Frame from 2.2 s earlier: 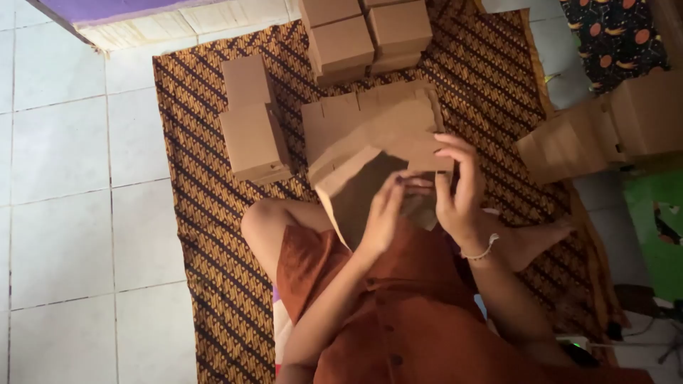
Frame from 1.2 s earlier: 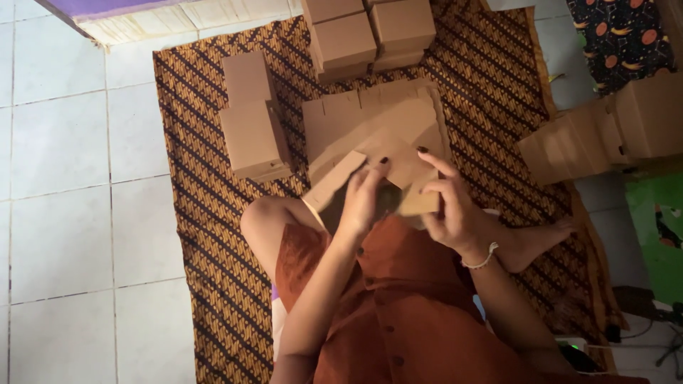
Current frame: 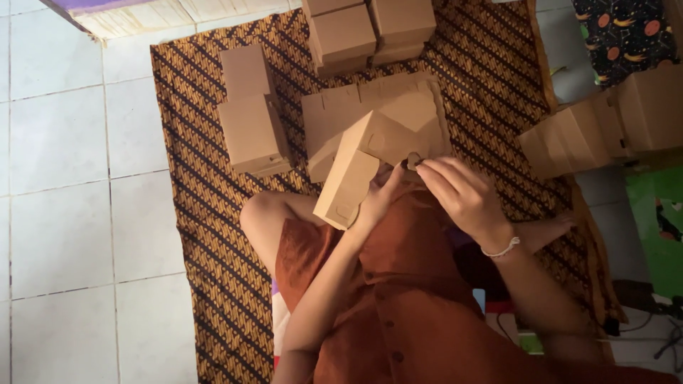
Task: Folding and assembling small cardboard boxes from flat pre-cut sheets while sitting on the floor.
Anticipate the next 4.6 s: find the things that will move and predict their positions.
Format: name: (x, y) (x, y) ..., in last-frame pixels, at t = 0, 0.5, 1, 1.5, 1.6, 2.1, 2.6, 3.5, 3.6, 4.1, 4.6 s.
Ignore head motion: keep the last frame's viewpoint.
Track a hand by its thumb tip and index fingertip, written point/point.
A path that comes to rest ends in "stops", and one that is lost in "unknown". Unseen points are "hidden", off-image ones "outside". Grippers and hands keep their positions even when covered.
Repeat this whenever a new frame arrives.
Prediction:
small brown cardboard box: (374, 160) (372, 157) (371, 159) (371, 158) (372, 158) (370, 156) (370, 151) stops
left hand: (409, 163)/(402, 158) (404, 158)/(388, 150) (396, 164)/(393, 165) (405, 156)/(384, 159) (396, 165)/(392, 158) (406, 156)/(389, 159) (405, 156)/(380, 151) (406, 152)/(390, 147) (409, 153)/(394, 144) (400, 163)/(390, 154) (393, 161)/(391, 157)
right hand: (416, 169)/(413, 165) (425, 159)/(415, 144) (417, 160)/(409, 159) (410, 165)/(412, 165) (410, 165)/(413, 166) (414, 165)/(423, 166) (417, 161)/(420, 162) (418, 147)/(404, 137) (418, 145)/(404, 135) (416, 152)/(405, 143) (412, 155)/(412, 154)

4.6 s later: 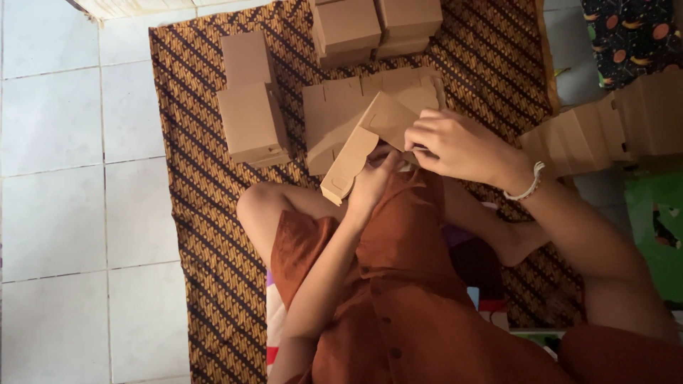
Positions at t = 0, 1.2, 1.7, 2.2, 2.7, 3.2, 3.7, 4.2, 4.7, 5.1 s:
small brown cardboard box: (374, 139) (368, 129) (365, 130) (354, 129) (344, 145) (376, 153) (406, 111) (388, 101) (381, 116) (375, 114)
left hand: (398, 155)/(396, 151) (396, 139)/(393, 141) (393, 136)/(386, 138) (371, 134)/(359, 135) (382, 169)/(377, 164) (392, 183)/(396, 188) (394, 173)/(410, 140) (306, 156)/(337, 142) (324, 165)/(336, 155) (320, 156)/(343, 141)
right hand: (418, 149)/(418, 148) (407, 146)/(415, 147) (408, 149)/(416, 149) (399, 164)/(390, 151) (403, 165)/(396, 136) (406, 212)/(373, 196) (445, 127)/(486, 74) (453, 133)/(491, 75) (428, 151)/(464, 97) (433, 164)/(452, 103)

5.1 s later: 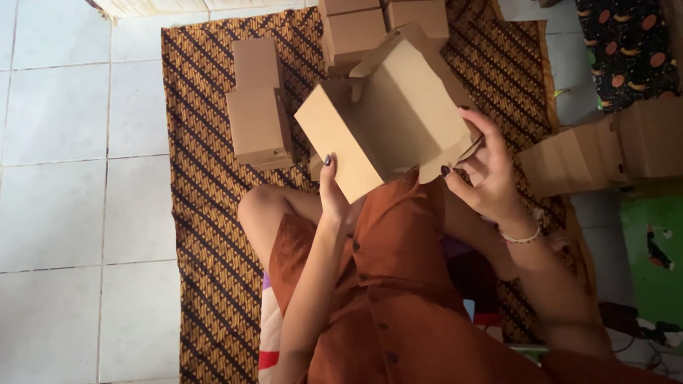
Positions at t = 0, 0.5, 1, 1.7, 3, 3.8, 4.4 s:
small brown cardboard box: (386, 119) (376, 136) (371, 131) (380, 128) (388, 124) stops
left hand: (329, 157)/(351, 144) (348, 159)/(348, 142) (350, 144)/(356, 133) (354, 139)/(350, 128) (361, 134)/(361, 128) (356, 140)/(353, 130) (364, 144)/(356, 124)
right hand: (440, 170)/(463, 113) (419, 181)/(403, 147) (423, 177)/(404, 133) (416, 173)/(399, 152) (425, 167)/(415, 146) (422, 168)/(452, 119) (423, 172)/(441, 120)

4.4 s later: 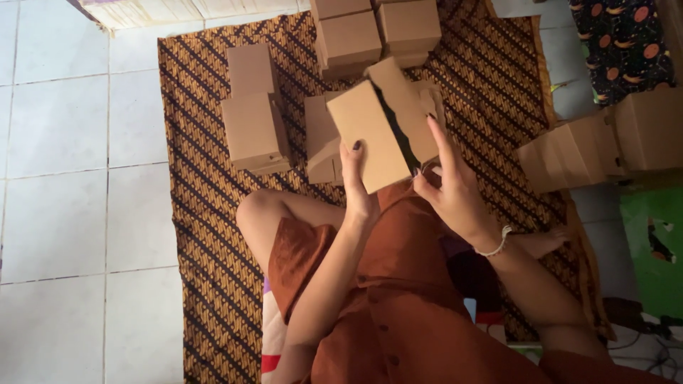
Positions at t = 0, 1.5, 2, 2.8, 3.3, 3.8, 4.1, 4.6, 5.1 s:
small brown cardboard box: (382, 126) (378, 128) (371, 130) (382, 147) (388, 155) (383, 137) (360, 125) (291, 49) (258, 53)
left hand: (357, 145)/(349, 125) (355, 138)/(349, 128) (354, 140)/(348, 130) (317, 145)/(299, 128) (348, 153)/(343, 116) (395, 188)/(343, 163) (332, 197)/(283, 182) (281, 198)/(273, 196) (288, 194)/(277, 193)
right hand: (416, 172)/(431, 119) (411, 176)/(421, 123) (400, 177)/(405, 138) (404, 188)/(406, 163) (425, 177)/(405, 168) (400, 177)/(393, 177) (373, 166)/(380, 120) (311, 53)/(324, 43) (276, 55)/(292, 48)

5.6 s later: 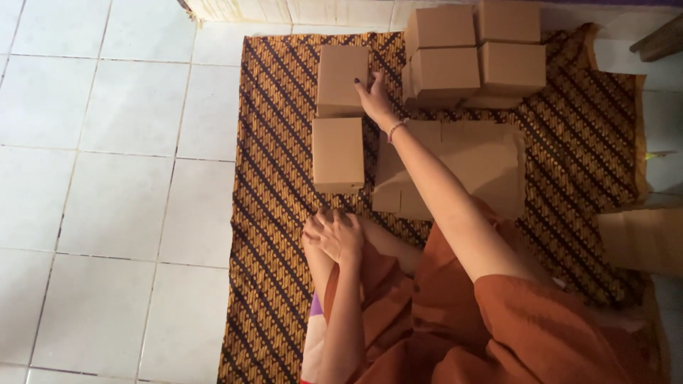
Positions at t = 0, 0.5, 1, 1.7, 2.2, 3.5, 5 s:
pre-cut cardboard sheet: (454, 165) (454, 165) (454, 165) (454, 165) (459, 167) (518, 140) (623, 239)
left hand: (348, 217)/(340, 216) (347, 216)/(342, 214) (344, 215)/(336, 211) (342, 217)/(338, 215) (342, 217)/(338, 214) (445, 212)/(429, 191) (602, 209)/(652, 203)
right hand: (353, 79)/(370, 73) (347, 87)/(365, 76) (462, 149)/(475, 140) (494, 204)/(514, 201) (524, 188)/(532, 193) (577, 139)/(565, 120) (657, 208)/(669, 211)

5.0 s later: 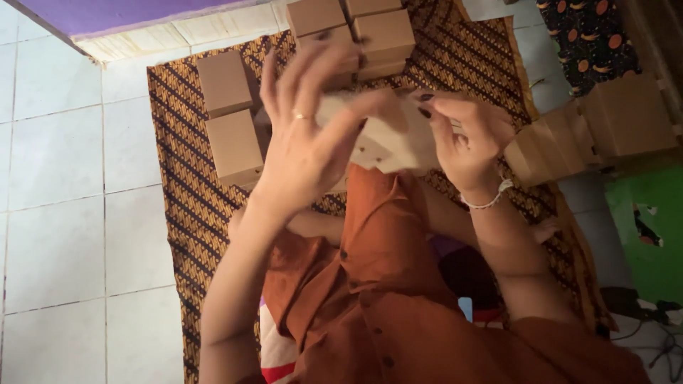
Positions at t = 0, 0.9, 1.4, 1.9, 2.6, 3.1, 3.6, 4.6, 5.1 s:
pre-cut cardboard sheet: (386, 130) (399, 128) (398, 125) (395, 129) (388, 127) (381, 128) (371, 115) (381, 193) (381, 197)
left hand: (371, 112)/(386, 93) (382, 129)/(386, 117) (397, 134)/(399, 125) (396, 143)/(404, 130) (391, 145)/(394, 129) (394, 149)/(391, 125) (395, 134)/(391, 122) (419, 167)/(417, 178) (434, 182)/(437, 192)
right hand: (427, 103)/(435, 103) (435, 106)/(437, 115) (421, 121)/(430, 130) (421, 122)/(427, 128) (415, 129)/(423, 136) (407, 127)/(407, 134) (409, 160)/(407, 148) (423, 207)/(449, 142) (442, 159)/(452, 161)

